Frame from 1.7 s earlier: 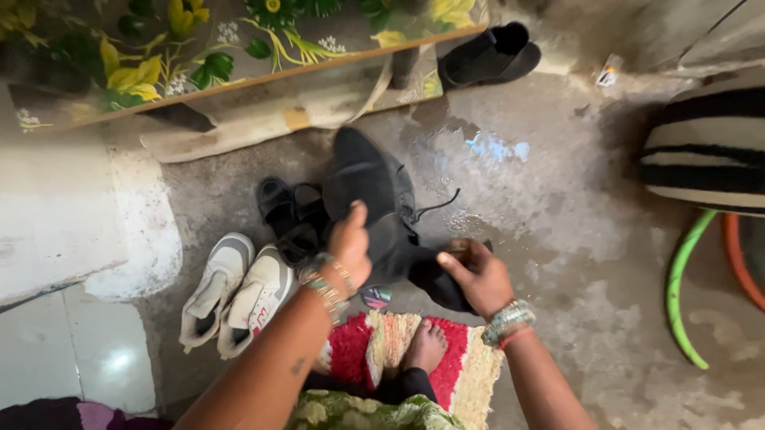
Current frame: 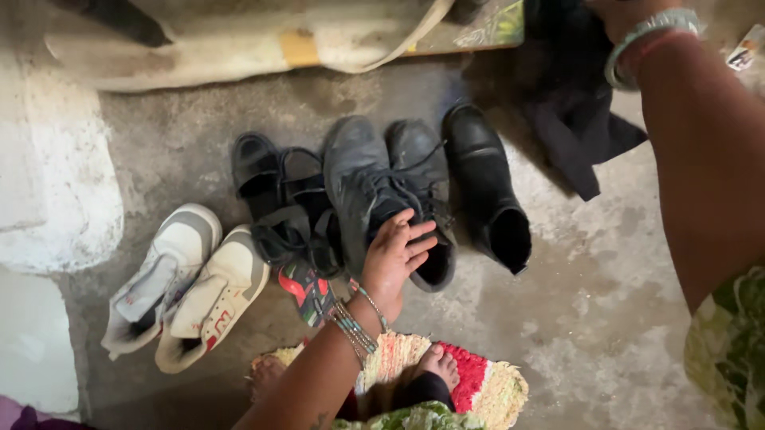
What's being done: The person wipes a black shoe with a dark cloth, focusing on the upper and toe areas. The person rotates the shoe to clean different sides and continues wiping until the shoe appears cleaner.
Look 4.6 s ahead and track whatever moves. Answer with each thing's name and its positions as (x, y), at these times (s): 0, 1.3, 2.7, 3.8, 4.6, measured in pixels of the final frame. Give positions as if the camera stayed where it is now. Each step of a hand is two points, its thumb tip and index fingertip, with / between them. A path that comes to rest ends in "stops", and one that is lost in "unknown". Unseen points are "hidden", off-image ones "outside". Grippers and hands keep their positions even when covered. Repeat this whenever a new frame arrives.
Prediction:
black leather ankle boot: (559, 30) (519, 259) (512, 284) (477, 304) (404, 318)
dark wiping cloth: (580, 134) (609, 358) (595, 373) (573, 370) hidden
left hand: (401, 224)/(412, 212) (440, 266)/(424, 235) (417, 273)/(413, 239) (404, 279)/(403, 245) (306, 264)/(393, 250)
right hand: (604, 15)/(600, 9) (544, 388)/(562, 364) (467, 398)/(451, 354) (489, 385)/(476, 352) outside

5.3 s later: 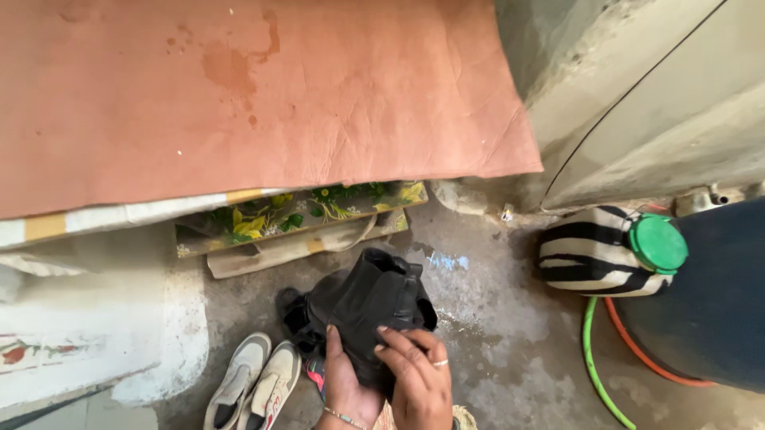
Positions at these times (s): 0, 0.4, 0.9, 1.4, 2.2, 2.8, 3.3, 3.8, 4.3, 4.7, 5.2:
black leather ankle boot: (368, 305) (372, 325) (360, 357) (367, 384) (355, 352) (334, 320) (394, 373) (400, 396) (383, 417) (369, 406) (379, 417)
left hand: (332, 330)/(375, 314) (326, 355)/(378, 335) (310, 374)/(377, 350) (313, 380)/(376, 379) (297, 366)/(364, 349) (195, 345)/(331, 305) (249, 378)/(393, 342) (307, 379)/(352, 335) (303, 388)/(336, 334) (294, 390)/(335, 334) (298, 410)/(347, 353)
right hand: (401, 356)/(390, 343) outside/(401, 424) outside outside outside outside outside outside outside outside outside

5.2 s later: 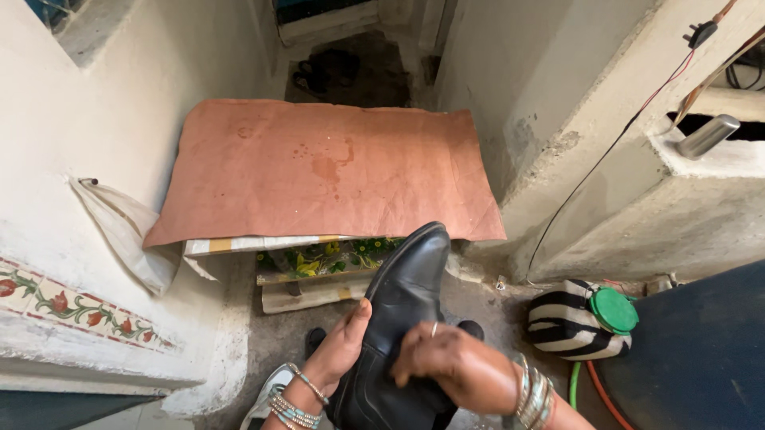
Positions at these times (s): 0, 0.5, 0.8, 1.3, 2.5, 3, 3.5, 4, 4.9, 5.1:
black leather ankle boot: (397, 325) (402, 341) (414, 340) (411, 341) (400, 343) (399, 337) (391, 333) (375, 327) (359, 333) (347, 329)
dark wiping cloth: (428, 388) (392, 314) (427, 269) (423, 280) (407, 304) (422, 260) (422, 264) (397, 273) (379, 277) (360, 331)
left hand: (366, 304)/(381, 304) (375, 313)/(384, 309) (379, 320)/(385, 318) (378, 332)/(391, 323) (357, 342)/(380, 306) (377, 326)/(385, 310) (362, 318)/(382, 313) (335, 305)/(375, 311) (328, 301)/(366, 306) (321, 299)/(362, 303)
right hand: (427, 367)/(401, 375) (418, 326)/(401, 317) (442, 296)/(423, 282) (441, 296)/(425, 283) (426, 321)/(410, 312) (434, 291)/(419, 280) (434, 293)/(420, 283) (417, 294)/(404, 286) (403, 300)/(384, 293) (385, 349)/(368, 344)

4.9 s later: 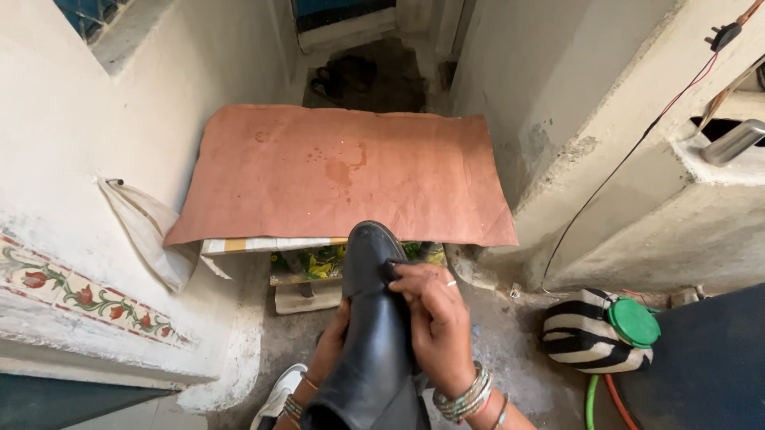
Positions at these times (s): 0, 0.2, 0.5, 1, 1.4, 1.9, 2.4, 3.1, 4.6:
black leather ankle boot: (371, 332) (359, 327) (366, 332) (363, 327) (360, 325) (358, 322) (353, 325) (352, 325) (372, 330)
dark wiping cloth: (392, 275) (372, 327) (386, 297) (374, 306) (374, 307) (368, 316) (356, 334) (360, 315) (397, 284)
left hand: (341, 299)/(379, 305) (334, 296)/(374, 301) (339, 292)/(377, 300) (335, 289)/(377, 294) (333, 288)/(378, 294) (332, 288)/(378, 297) (328, 295)/(375, 307) (328, 291)/(371, 295) (351, 305)/(365, 286)
right hand: (415, 298)/(396, 290) (396, 347)/(380, 340) (408, 325)/(386, 314) (398, 335)/(379, 326) (396, 331)/(377, 322) (396, 343)/(375, 332) (385, 355)/(366, 344) (391, 337)/(369, 326) (417, 302)/(393, 286)

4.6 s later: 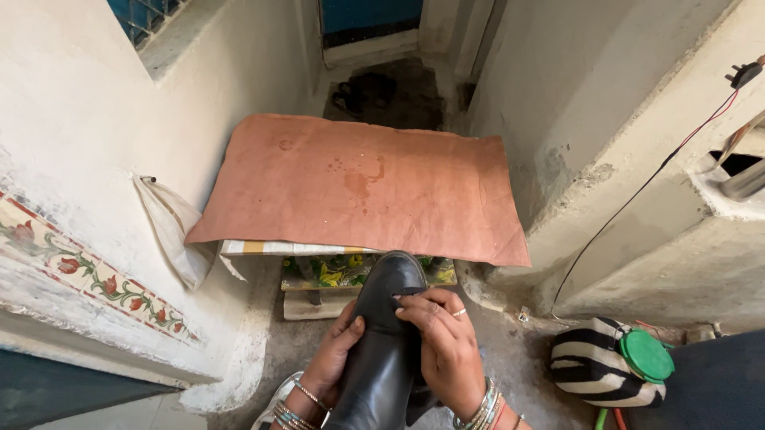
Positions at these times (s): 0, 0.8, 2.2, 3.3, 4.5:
black leather ankle boot: (382, 344) (379, 333) (369, 331) (367, 325) (355, 325)
dark wiping cloth: (412, 299) (390, 323) (392, 339) (395, 357) (397, 376)
left hand: (364, 317)/(377, 299) (357, 299)/(366, 283) (341, 298)/(351, 287) (338, 293)/(350, 286) (321, 286)/(332, 278)
right hand: (431, 318)/(408, 301) (421, 337)/(396, 318) (400, 352)/(388, 338) (396, 354)/(388, 341) (399, 363)/(392, 350)

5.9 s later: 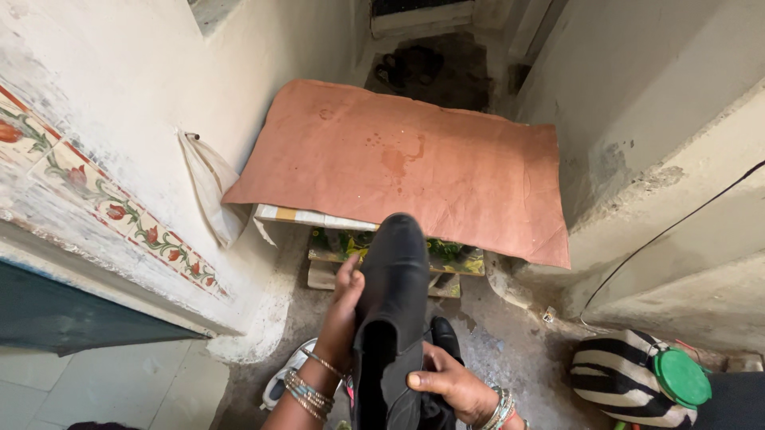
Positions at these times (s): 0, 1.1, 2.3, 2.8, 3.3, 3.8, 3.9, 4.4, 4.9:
black leather ankle boot: (392, 317) (388, 317) (362, 291) (364, 297) (364, 287) (371, 290) (370, 289) (369, 288) (380, 293)
dark wiping cloth: (435, 408) (441, 380) (442, 350) (394, 303) (373, 324) (392, 298) (393, 295) (374, 321) (397, 388)
left hand: (355, 272)/(361, 259) (359, 314)/(390, 321) (333, 313)/(372, 300) (340, 317)/(375, 302) (346, 320)/(375, 312) (347, 320)/(376, 310) (348, 318)/(376, 308) (338, 315)/(375, 303) (359, 326)/(381, 339)
right hand: (411, 377)/(392, 350) (435, 322)/(435, 324) (395, 352)/(377, 332) (406, 326)/(393, 301) (392, 341)/(374, 317) (402, 313)/(392, 293) (403, 318)/(390, 296) (395, 338)/(377, 316) (405, 310)/(388, 289)

